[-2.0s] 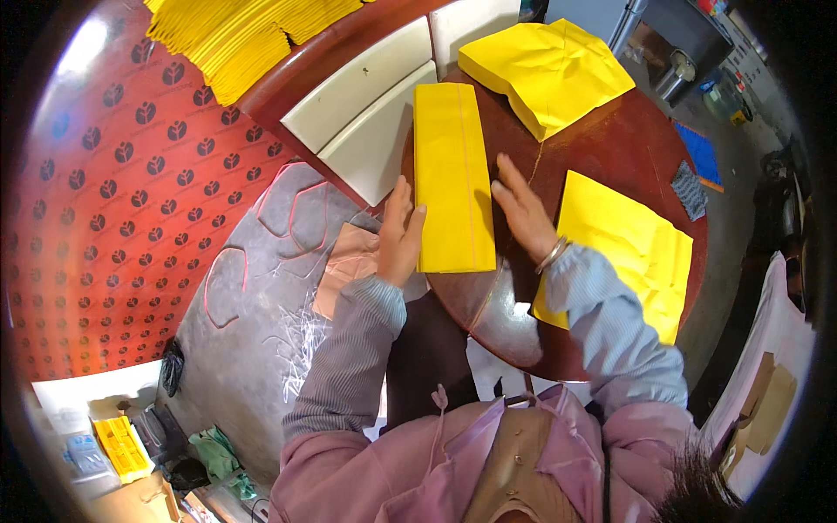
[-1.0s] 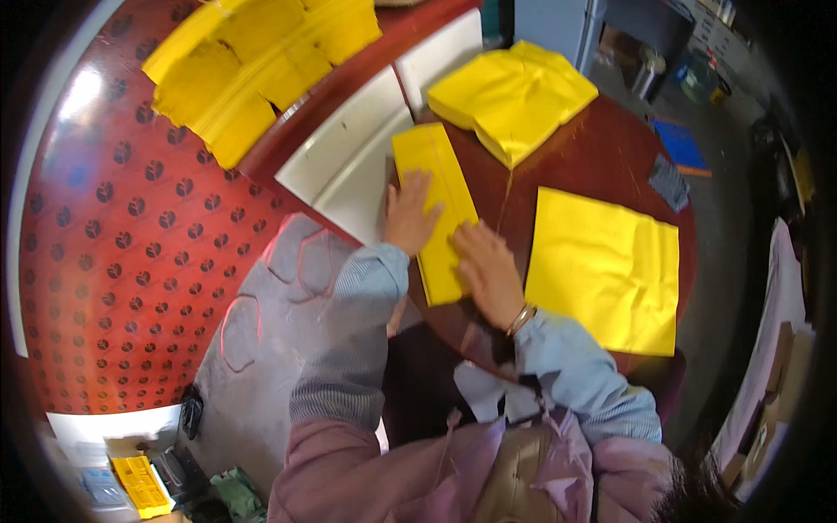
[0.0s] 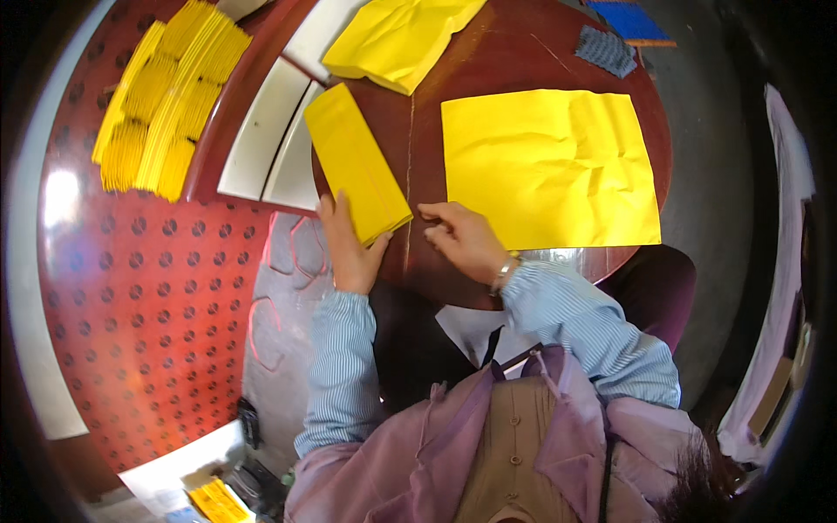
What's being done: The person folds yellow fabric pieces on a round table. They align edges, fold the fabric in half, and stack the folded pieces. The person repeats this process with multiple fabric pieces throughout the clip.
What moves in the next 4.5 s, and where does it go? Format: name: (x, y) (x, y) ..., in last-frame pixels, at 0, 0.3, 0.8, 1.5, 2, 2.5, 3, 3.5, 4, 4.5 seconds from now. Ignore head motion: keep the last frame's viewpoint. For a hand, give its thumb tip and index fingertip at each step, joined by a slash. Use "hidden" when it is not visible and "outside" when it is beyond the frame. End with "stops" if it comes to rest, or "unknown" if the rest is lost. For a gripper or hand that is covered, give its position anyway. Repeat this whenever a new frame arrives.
flat stack of yellow fabric sheets: (549, 167) (549, 167) (549, 167) (549, 168) (550, 171) (530, 156) (529, 154) (524, 151) stops
left hand: (383, 232)/(346, 191) (372, 246)/(337, 215) (370, 246)/(341, 216) (429, 263)/(428, 241) (529, 248)/(530, 210) (489, 202)/(488, 172) (577, 221)/(591, 214) (577, 233)/(585, 222) (573, 236)/(586, 223) (582, 242)/(588, 223)
right hand: (436, 229)/(429, 210) (408, 219)/(402, 202) (403, 213)/(402, 203) (622, 116)/(622, 109) (607, 70)/(607, 60) (634, 196)/(637, 171) (618, 247)/(610, 234) (613, 236)/(614, 227) stops

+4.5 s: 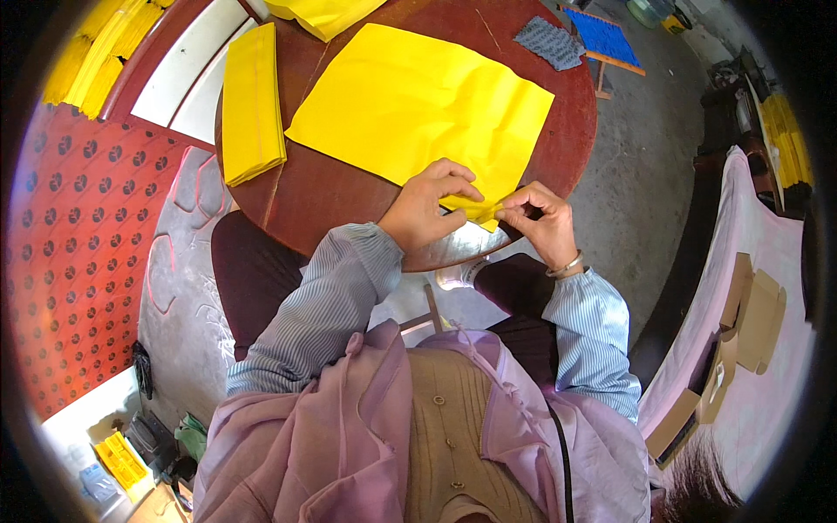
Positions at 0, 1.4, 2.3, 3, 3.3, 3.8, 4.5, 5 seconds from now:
left hand: (464, 217)/(474, 199) (473, 214)/(477, 196) (469, 219)/(482, 203) (470, 201)/(472, 191) (460, 210)/(476, 196) (472, 203)/(471, 194) (465, 205)/(469, 192) (465, 211)/(468, 202)
right hand: (499, 214)/(504, 208) (510, 212)/(507, 201) (538, 140)/(541, 122) (501, 220)/(501, 209) (499, 219)/(505, 210) (499, 219)/(502, 211) (515, 191)/(515, 189) (555, 63)/(561, 57)

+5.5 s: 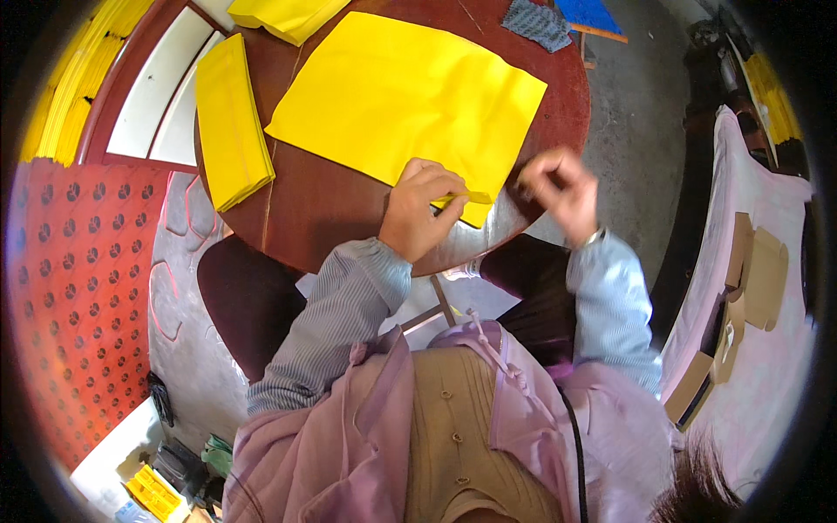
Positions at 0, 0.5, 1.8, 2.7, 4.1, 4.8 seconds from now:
right hand: (527, 169)/(529, 163) (487, 216)/(484, 205) (484, 207)/(488, 199) stops

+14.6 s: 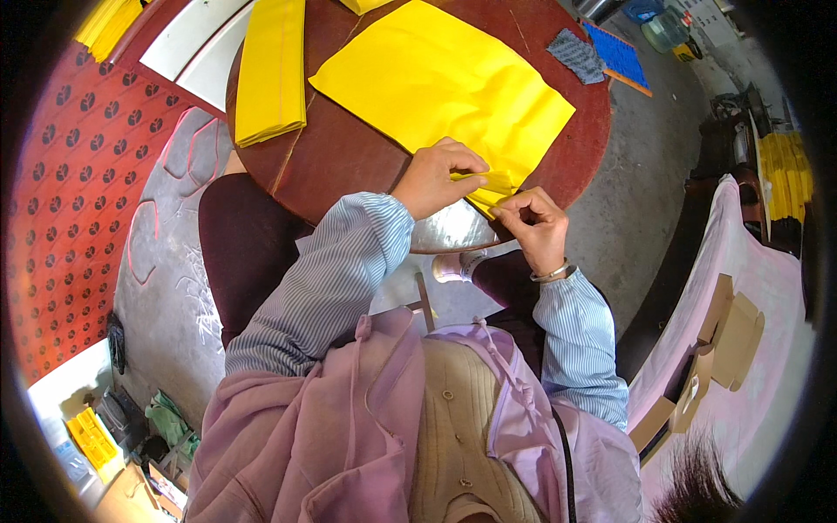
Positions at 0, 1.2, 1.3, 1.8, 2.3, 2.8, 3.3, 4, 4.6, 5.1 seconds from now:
right hand: (496, 211)/(503, 207) (497, 204)/(506, 202) (501, 194)/(510, 191) (574, 75)/(587, 61) (537, 180)/(546, 181) (504, 214)/(504, 202) (502, 204)/(506, 198) (499, 208)/(503, 202) (498, 205)/(504, 201) (499, 214)/(502, 201)

